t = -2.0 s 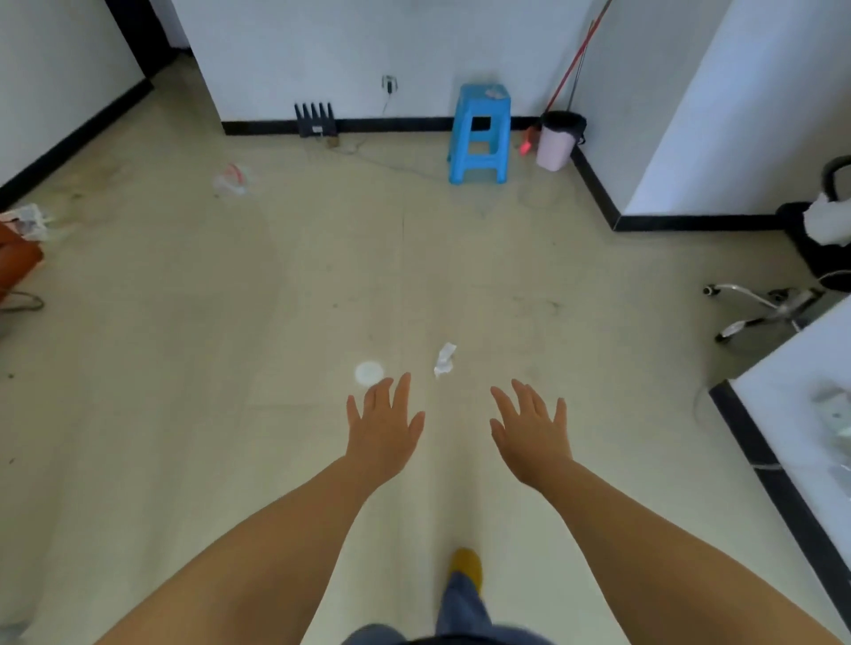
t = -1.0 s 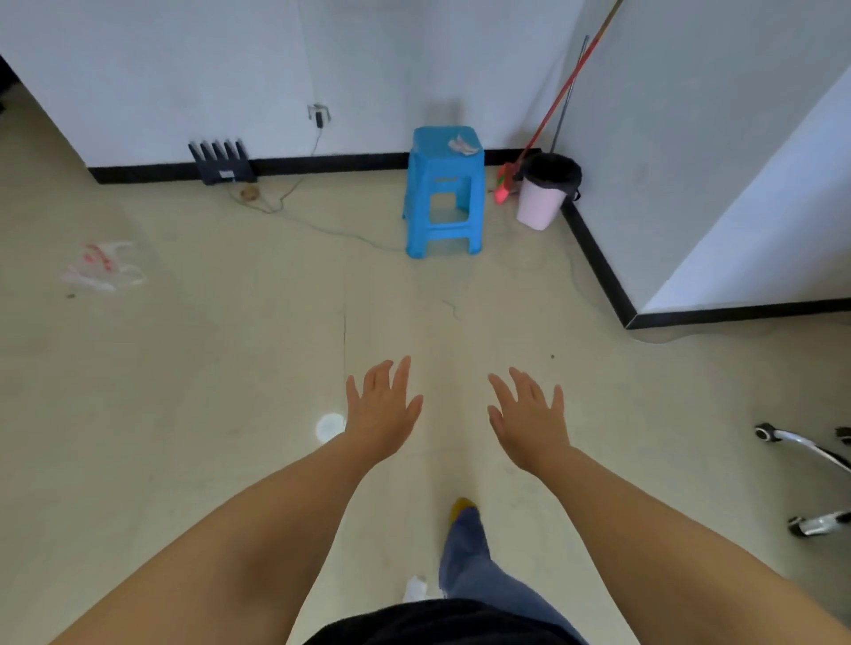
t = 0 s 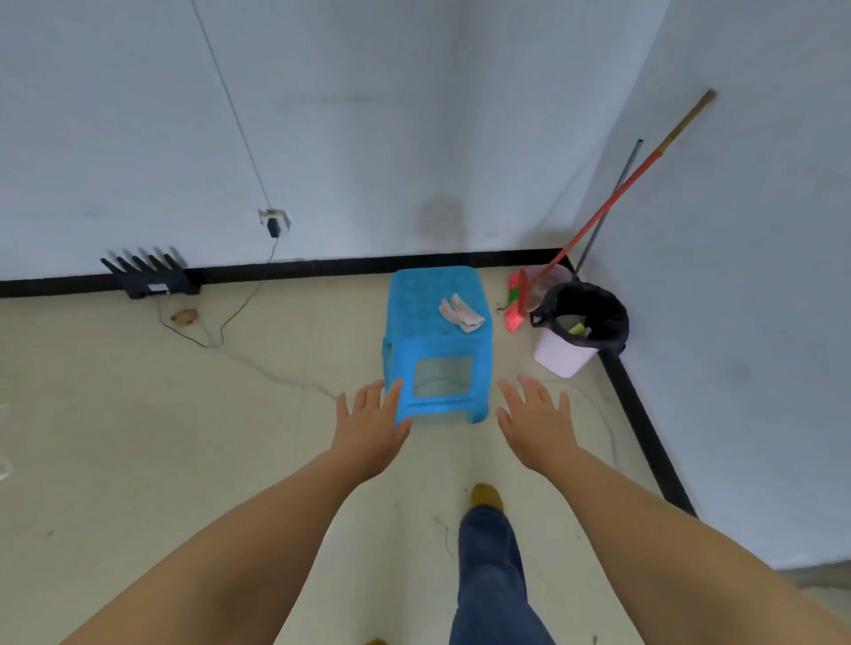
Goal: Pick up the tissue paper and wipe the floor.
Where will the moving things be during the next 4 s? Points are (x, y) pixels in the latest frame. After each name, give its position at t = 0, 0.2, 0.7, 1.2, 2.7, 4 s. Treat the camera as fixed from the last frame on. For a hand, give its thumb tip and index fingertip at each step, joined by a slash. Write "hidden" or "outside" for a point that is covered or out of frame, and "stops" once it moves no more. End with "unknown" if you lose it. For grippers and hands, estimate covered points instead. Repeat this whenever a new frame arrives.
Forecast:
crumpled white tissue: (461, 314) (461, 314) (461, 314) (452, 305) outside hidden
left hand: (409, 410)/(395, 374) (427, 351)/(411, 327) (439, 323)/(429, 304) (435, 351)/(425, 329) outside unknown
right hand: (503, 404)/(503, 374) (499, 337)/(496, 318) (458, 308)/(454, 282) (463, 308)/(458, 301) outside unknown

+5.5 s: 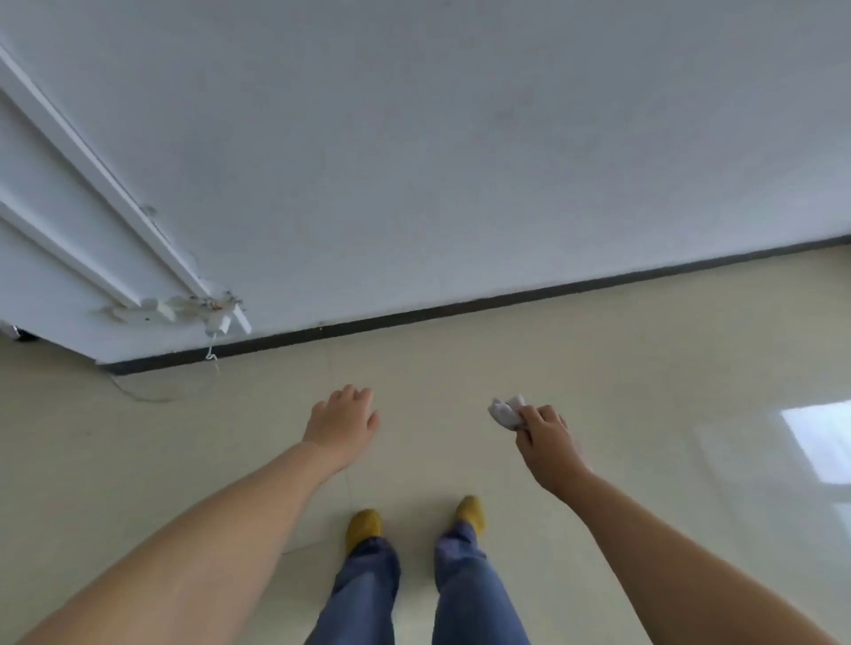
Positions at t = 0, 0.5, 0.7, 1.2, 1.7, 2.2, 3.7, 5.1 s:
crumpled white tissue: (508, 412) (395, 381) (370, 377) (352, 411) (322, 382) (293, 369) (303, 407) (363, 357)
left hand: (376, 407)/(370, 393) (350, 425)/(342, 418) (326, 431)/(317, 421) (321, 422)/(307, 412) (312, 419)/(298, 409) (275, 451)/(255, 446) (269, 414)/(261, 405) (314, 413)/(292, 398)
right hand: (525, 427)/(520, 408) (405, 381)/(400, 377) (378, 376)/(373, 371) (362, 422)/(348, 414) (323, 393)/(318, 382) (292, 378)/(286, 367) (304, 420)/(298, 409) (351, 367)/(355, 353)

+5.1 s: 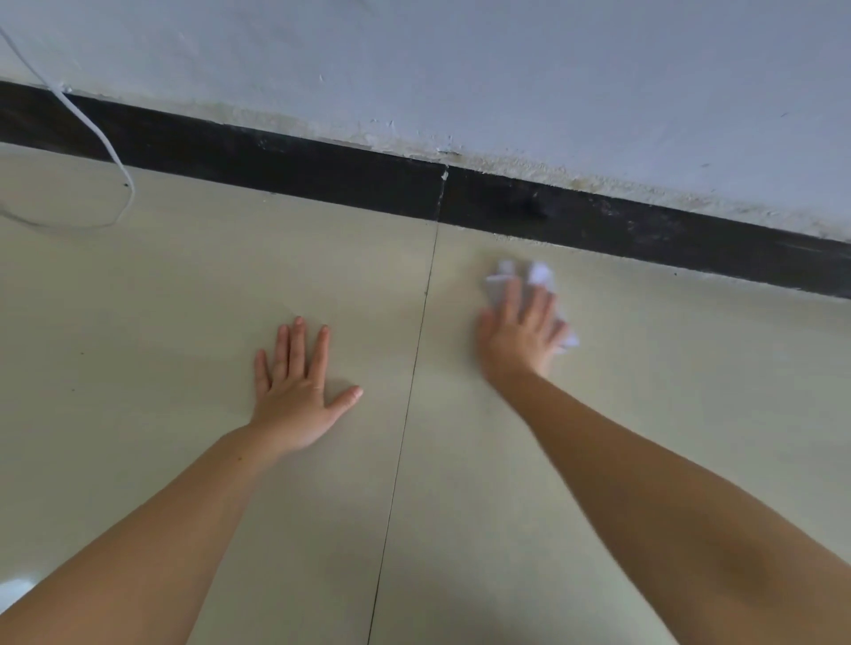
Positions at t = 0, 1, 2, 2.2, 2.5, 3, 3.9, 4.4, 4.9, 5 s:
crumpled white tissue: (528, 299) (381, 405) (628, 420) (696, 466) (325, 500) (649, 453) (472, 337) (832, 352) (834, 390) outside
left hand: (358, 384)/(321, 323) (326, 359)/(319, 322) (334, 360)/(318, 321) (335, 362)/(316, 321) (333, 357)/(320, 321) (421, 402)/(410, 359) (464, 445)/(436, 387) (593, 461)/(568, 425) (592, 449)/(574, 411) (592, 442)/(579, 402)
right hand: (490, 309)/(508, 281) (375, 455)/(367, 419) (605, 443)/(611, 403) (642, 462)/(671, 439) (299, 564)/(296, 505) (607, 454)/(633, 430) (468, 367)/(454, 327) (795, 345)/(810, 328) (816, 408)/(814, 375) outside

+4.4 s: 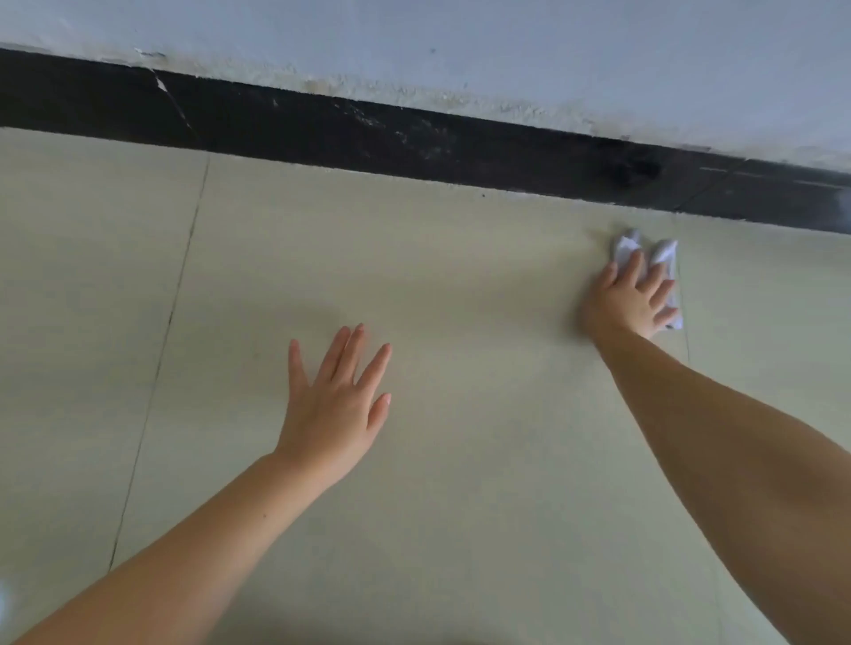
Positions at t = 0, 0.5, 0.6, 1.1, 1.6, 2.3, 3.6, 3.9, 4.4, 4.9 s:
crumpled white tissue: (648, 273) (648, 312) (724, 343) (442, 471) (475, 475) (482, 300) (753, 488) (699, 442) outside (707, 342)
left hand: (380, 401)/(373, 368) (378, 389)/(376, 353) (378, 381)/(379, 342) (371, 364)/(374, 345) (282, 422)/(301, 378) (265, 404)/(280, 338) (537, 396)/(542, 353) (541, 403)/(548, 357) (560, 418)/(553, 355) (553, 445)/(546, 361)
right hand: (611, 268)/(633, 250) (627, 331)/(636, 299) (691, 345)/(712, 326) (447, 510)/(437, 469) (436, 524)/(452, 466) (440, 316)/(466, 284) (738, 505)/(737, 465) (655, 450)/(678, 424) (832, 416)/outside (685, 367)/(674, 338)

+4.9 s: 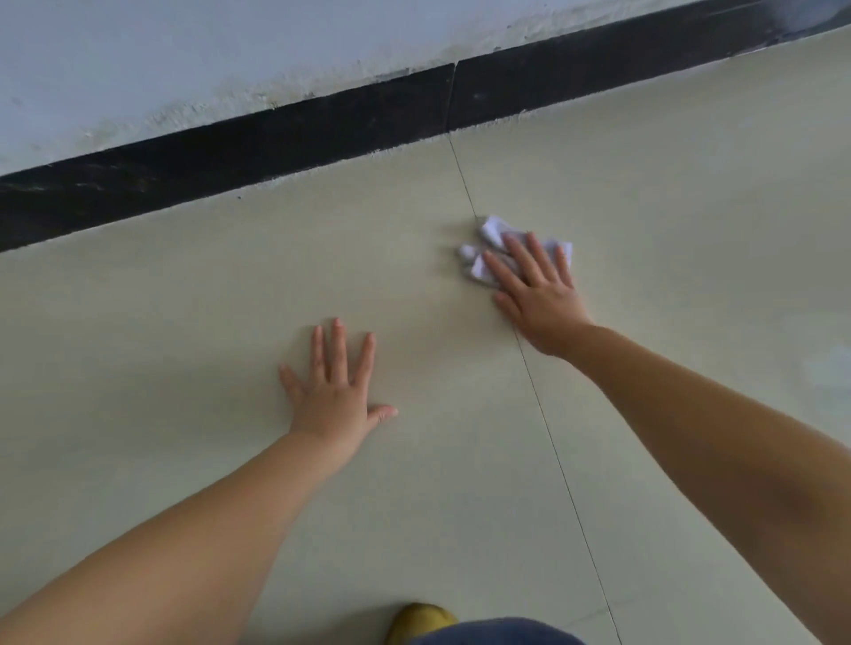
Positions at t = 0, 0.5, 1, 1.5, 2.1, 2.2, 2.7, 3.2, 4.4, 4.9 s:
crumpled white tissue: (512, 255) (528, 250) (421, 294) (401, 223) (641, 165) (595, 185) (743, 169) (545, 339) (527, 471) (780, 272)
left hand: (395, 410)/(367, 334) (403, 405)/(374, 333) (401, 402)/(373, 330) (395, 434)/(366, 344) (444, 360)/(414, 323) (462, 353)/(435, 315) (477, 380)/(458, 330) (452, 387)/(450, 333) (518, 332)/(510, 290) (543, 307)/(535, 262)
right hand: (493, 290)/(489, 259) (482, 274)/(510, 235) (405, 331)/(403, 291) (368, 257)/(370, 220) (611, 179)/(616, 154) (560, 204)/(567, 172) (714, 183)/(717, 157) (557, 376)/(530, 347) (532, 509)/(515, 468) (732, 281)/(743, 263)

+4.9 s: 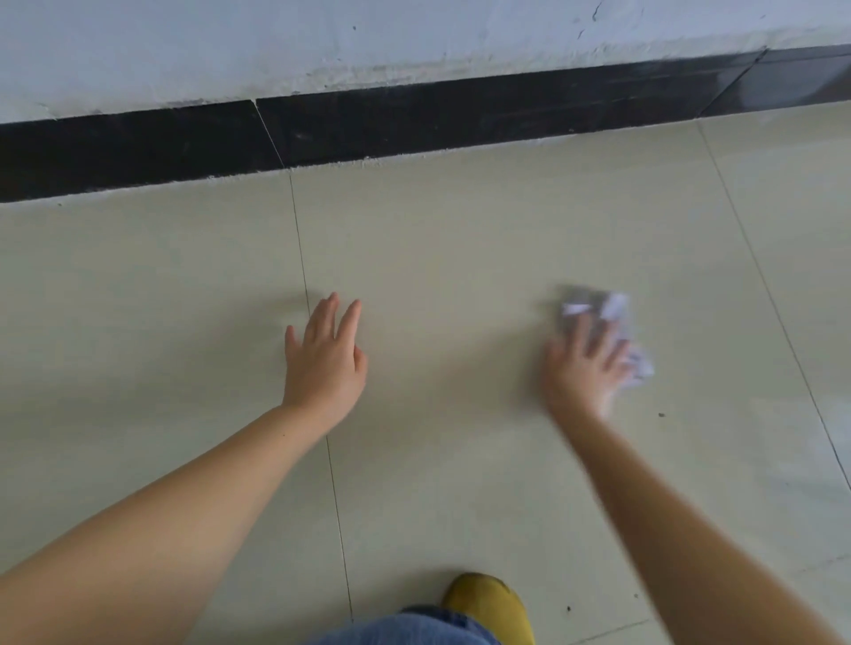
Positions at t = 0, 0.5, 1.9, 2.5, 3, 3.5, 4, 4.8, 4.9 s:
crumpled white tissue: (604, 332) (676, 235) (690, 181) (487, 278) (456, 331) (679, 210) (782, 156) (821, 296) (734, 326)
left hand: (350, 341)/(352, 296) (398, 314)/(382, 270) (435, 357)/(384, 276) (438, 352)/(384, 279) (433, 353)/(381, 278) (481, 311)/(441, 268) (538, 334)/(490, 314) (559, 286)/(535, 264) (575, 282)/(551, 259)
right hand: (555, 337)/(579, 321) (647, 243)/(660, 223) (663, 196)/(673, 172) (494, 302)/(480, 273) (441, 374)/(433, 334) (639, 226)/(649, 202) (757, 172)/(751, 153) (777, 309)/(792, 288) (700, 355)/(698, 322)

